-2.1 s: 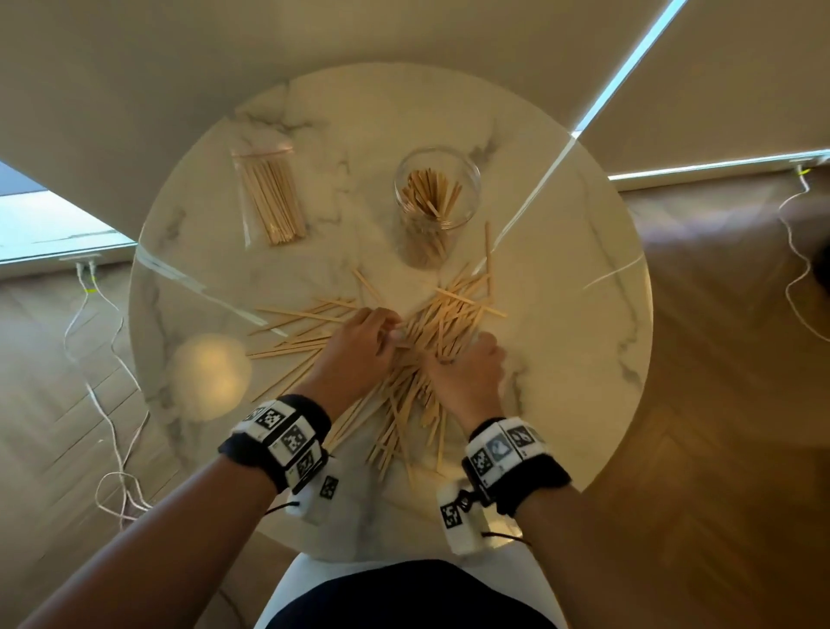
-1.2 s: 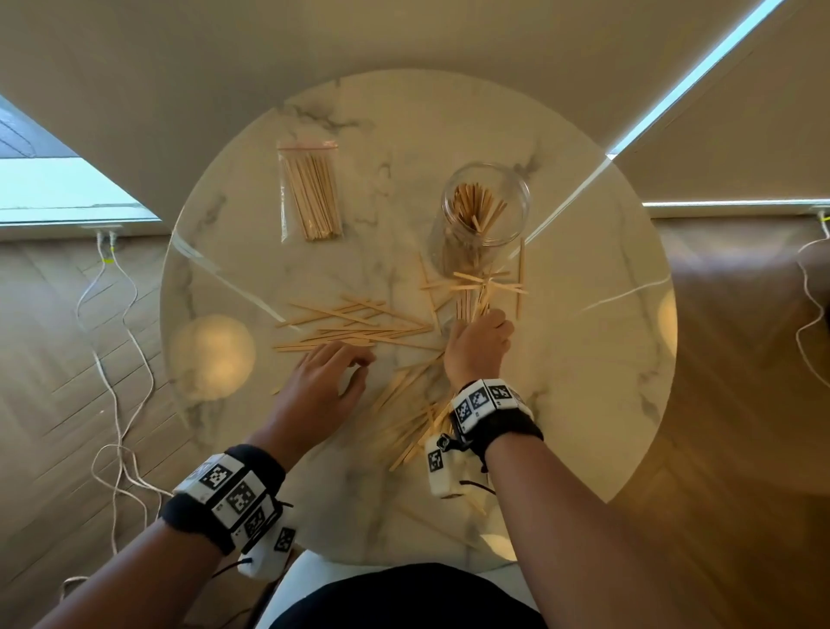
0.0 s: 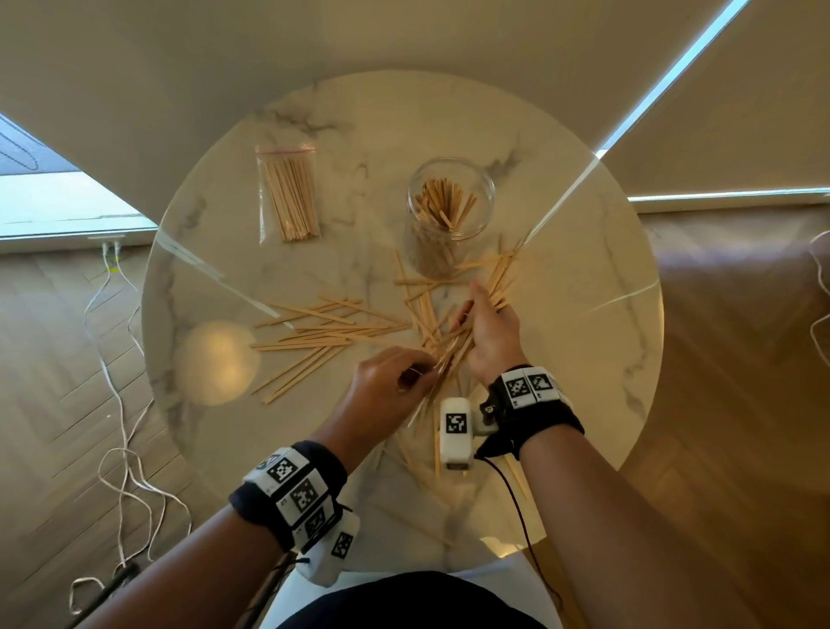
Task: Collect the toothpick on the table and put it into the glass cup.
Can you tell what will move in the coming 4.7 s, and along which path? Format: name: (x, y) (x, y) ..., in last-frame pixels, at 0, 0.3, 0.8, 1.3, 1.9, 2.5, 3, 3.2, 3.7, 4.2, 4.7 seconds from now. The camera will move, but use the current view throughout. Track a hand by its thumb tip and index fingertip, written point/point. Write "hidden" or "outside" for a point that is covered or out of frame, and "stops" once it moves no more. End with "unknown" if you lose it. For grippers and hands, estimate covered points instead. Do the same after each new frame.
bunch of wooden sticks: (475, 322) (476, 340) (506, 346) (513, 344) (508, 317) (487, 317) (518, 329) (504, 347) (491, 353) (483, 349) (497, 304)
left hand: (435, 376)/(433, 362) (421, 351)/(419, 344) (471, 301)/(463, 283) (464, 297)/(464, 317) (470, 349)/(462, 346) (434, 306)/(440, 313) (464, 327)/(459, 314) (446, 251)/(440, 228) (472, 227)/(501, 243) (453, 229)/(470, 215) (448, 321)/(451, 271)
right hand: (472, 288)/(464, 310) (468, 297)/(471, 319) (482, 318)/(488, 337) (478, 320)/(496, 328) (501, 288)/(492, 301) (494, 276)/(496, 302) (497, 306)/(513, 327) (471, 353)/(497, 377) (453, 352)/(483, 370) (434, 326)/(440, 327) (502, 242)/(523, 265)

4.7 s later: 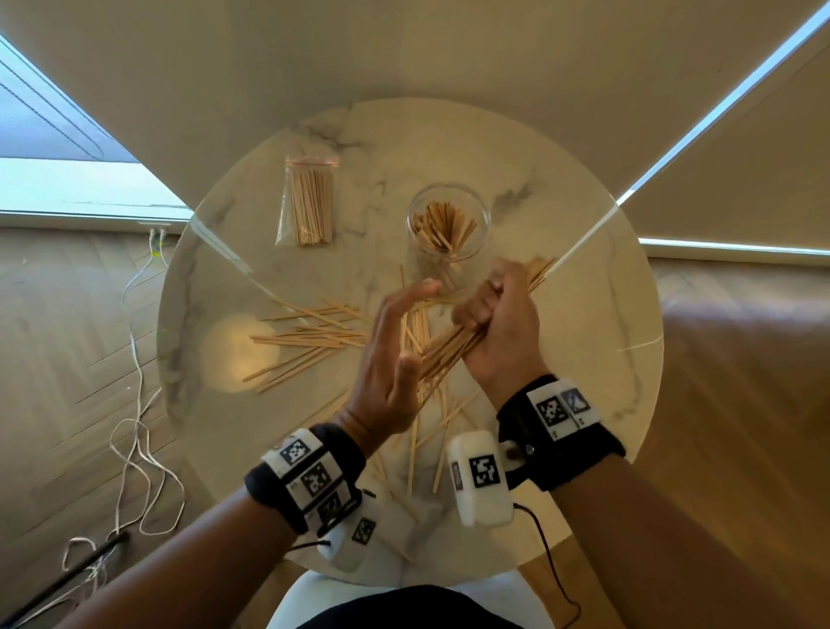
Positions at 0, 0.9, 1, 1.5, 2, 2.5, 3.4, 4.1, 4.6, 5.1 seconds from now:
bunch of wooden sticks: (475, 327) (541, 162) (510, 155) (443, 216) (435, 221) (434, 228) (434, 218) hidden hidden hidden
left hand: (409, 334)/(432, 289) (438, 270)/(401, 201) (451, 286)/(406, 201) (448, 274)/(417, 203) (444, 276)/(417, 208) (442, 279)/(417, 212) (444, 280)/(420, 211) (364, 341)/(371, 309) (399, 333)/(421, 299) (365, 375)/(366, 333)
right hand: (487, 268)/(502, 292) (536, 99)/(542, 141) (488, 101)/(494, 133) (437, 230)/(433, 218) (442, 234)/(443, 229) (438, 259)/(423, 240) (435, 232)/(421, 240) (511, 303)/(492, 293) (455, 330)/(447, 307) (481, 372)/(470, 329)

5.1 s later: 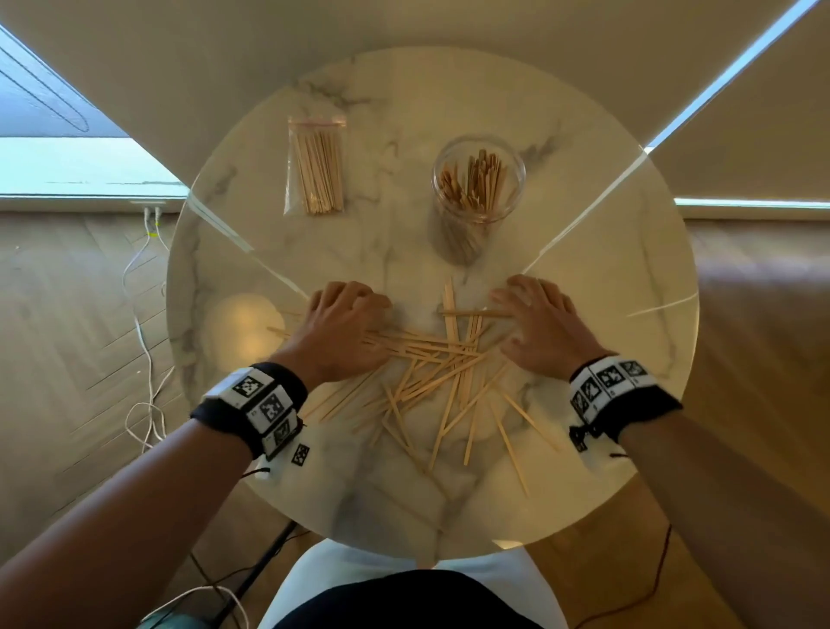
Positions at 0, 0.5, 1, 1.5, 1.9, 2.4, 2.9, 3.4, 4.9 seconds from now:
bunch of wooden sticks: (428, 361) (427, 351) (443, 363) (451, 364) (448, 368) (448, 368) (450, 368) (466, 343) (482, 342)
left hand: (389, 350)/(386, 305) (409, 341)/(405, 317) (423, 356)/(417, 337) (426, 398)/(428, 365) (387, 436)/(388, 399) (422, 325)/(415, 295) (393, 363)/(403, 342) (314, 379)/(324, 362) (433, 397)/(437, 385)
right hand: (509, 342)/(496, 297) (494, 351)/(502, 352) (466, 372)/(477, 366) (457, 422)/(457, 418) (436, 537)/(439, 493) (512, 336)/(525, 326) (416, 390)/(475, 370) (439, 361)/(487, 340) (470, 321)/(479, 326)

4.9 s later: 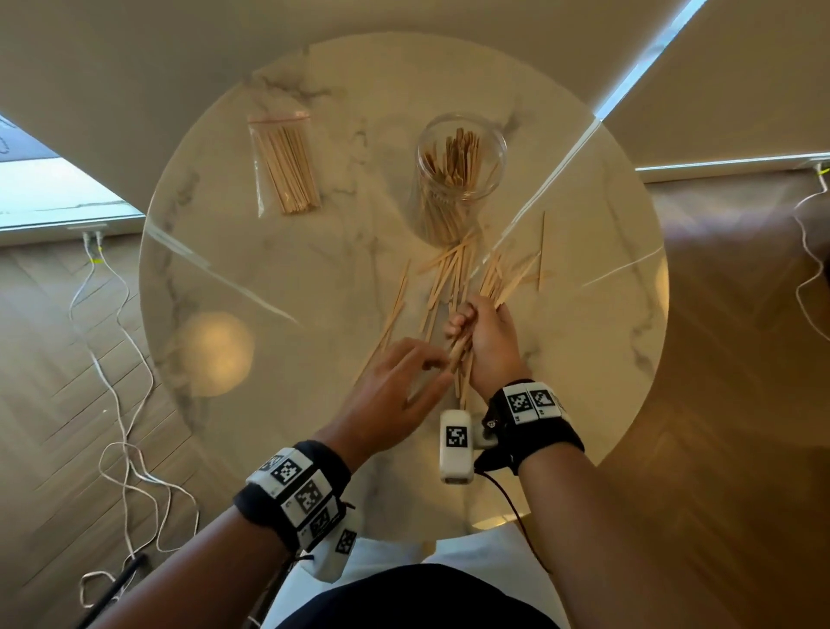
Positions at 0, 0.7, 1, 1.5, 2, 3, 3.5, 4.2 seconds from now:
bunch of wooden sticks: (480, 318) (474, 321) (486, 333) (488, 327) (502, 327) (451, 354) (450, 357) (455, 344)
left hand: (448, 376)/(447, 364) (450, 348)/(449, 333) (417, 340)/(422, 322) (430, 331)/(436, 355) (448, 332)/(435, 315) (411, 225)/(429, 244) (411, 234)/(439, 248) (419, 230)/(466, 242)
right hand: (467, 299)/(476, 303) (472, 287)/(465, 324) (501, 281)/(484, 312) (504, 274)/(497, 312) (507, 278)/(502, 318) (417, 364)/(440, 369) (410, 353)/(437, 392) (402, 323)/(425, 340)

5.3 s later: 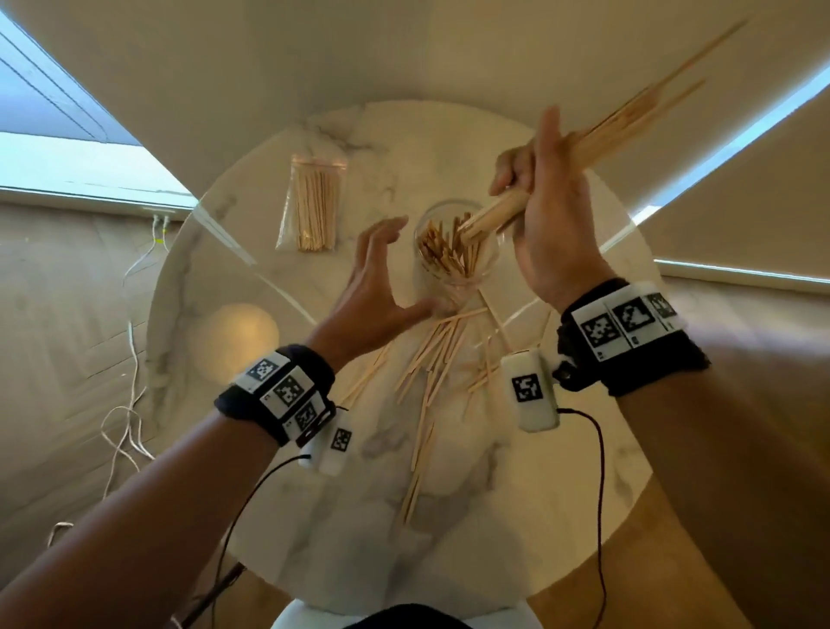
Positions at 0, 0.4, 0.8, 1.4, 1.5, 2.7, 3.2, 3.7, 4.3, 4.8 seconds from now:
bunch of wooden sticks: (558, 169) (449, 229) (445, 242) (443, 245) (447, 246) hidden hidden hidden hidden hidden
bunch of wooden sticks: (438, 357) (438, 357) (438, 357) (438, 357) (438, 357) (454, 402) (447, 409) (455, 405) (459, 397) (452, 394)
left hand: (447, 302)/(405, 225) (465, 299)/(438, 231) (463, 299)/(429, 220) (462, 298)/(430, 219) (459, 298)/(427, 218) (454, 390)/(445, 364) (359, 472)/(369, 447) (401, 415)/(405, 394) (339, 420)/(357, 409) (306, 427)/(322, 416)
right hand: (545, 122)/(531, 186) (436, 257)/(433, 245) (458, 249)/(443, 220) (451, 251)/(434, 247) (449, 224)/(439, 220) (482, 367)/(465, 349) (406, 551)/(400, 531) (490, 438)/(503, 431) (438, 382)/(483, 373) (447, 378)/(483, 365)

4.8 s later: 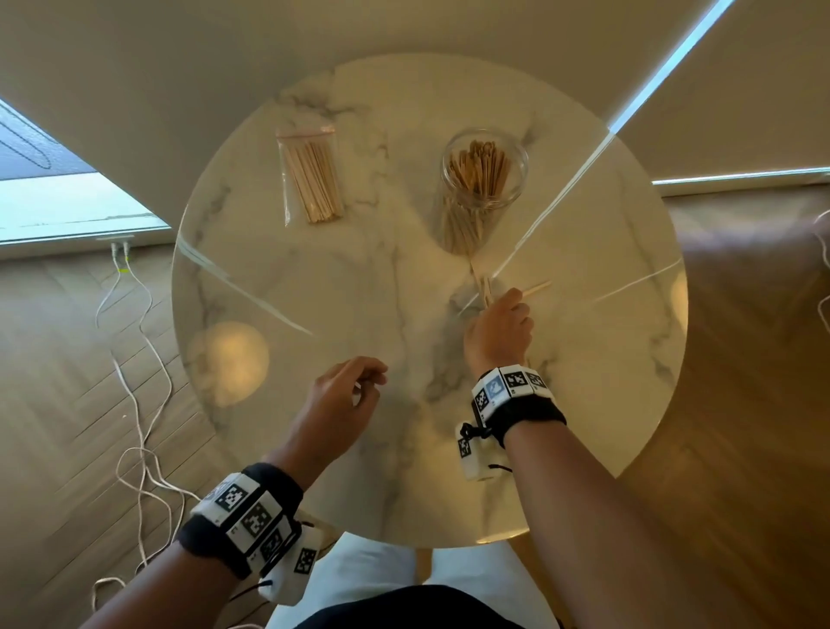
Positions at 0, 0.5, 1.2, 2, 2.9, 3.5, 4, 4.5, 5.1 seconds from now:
bunch of wooden sticks: (490, 331) (518, 328) (529, 354) (583, 289) (504, 341) (524, 324) (552, 390) (496, 360) (498, 345)
left hand: (370, 386)/(384, 371) (381, 382)/(395, 367) (521, 268)/(493, 253) (524, 344)/(513, 325) (507, 244)/(510, 241) (515, 329)/(506, 297) (427, 437)/(428, 426) (438, 343)/(438, 330) (389, 338)/(380, 323)
right hand: (486, 314)/(515, 294) (518, 311)/(514, 300) (523, 313)/(521, 319) (622, 235)/(605, 265) (488, 310)/(495, 332) (538, 277)/(538, 304) (532, 380)/(537, 391) (471, 360)/(491, 344) (471, 338)/(486, 325)

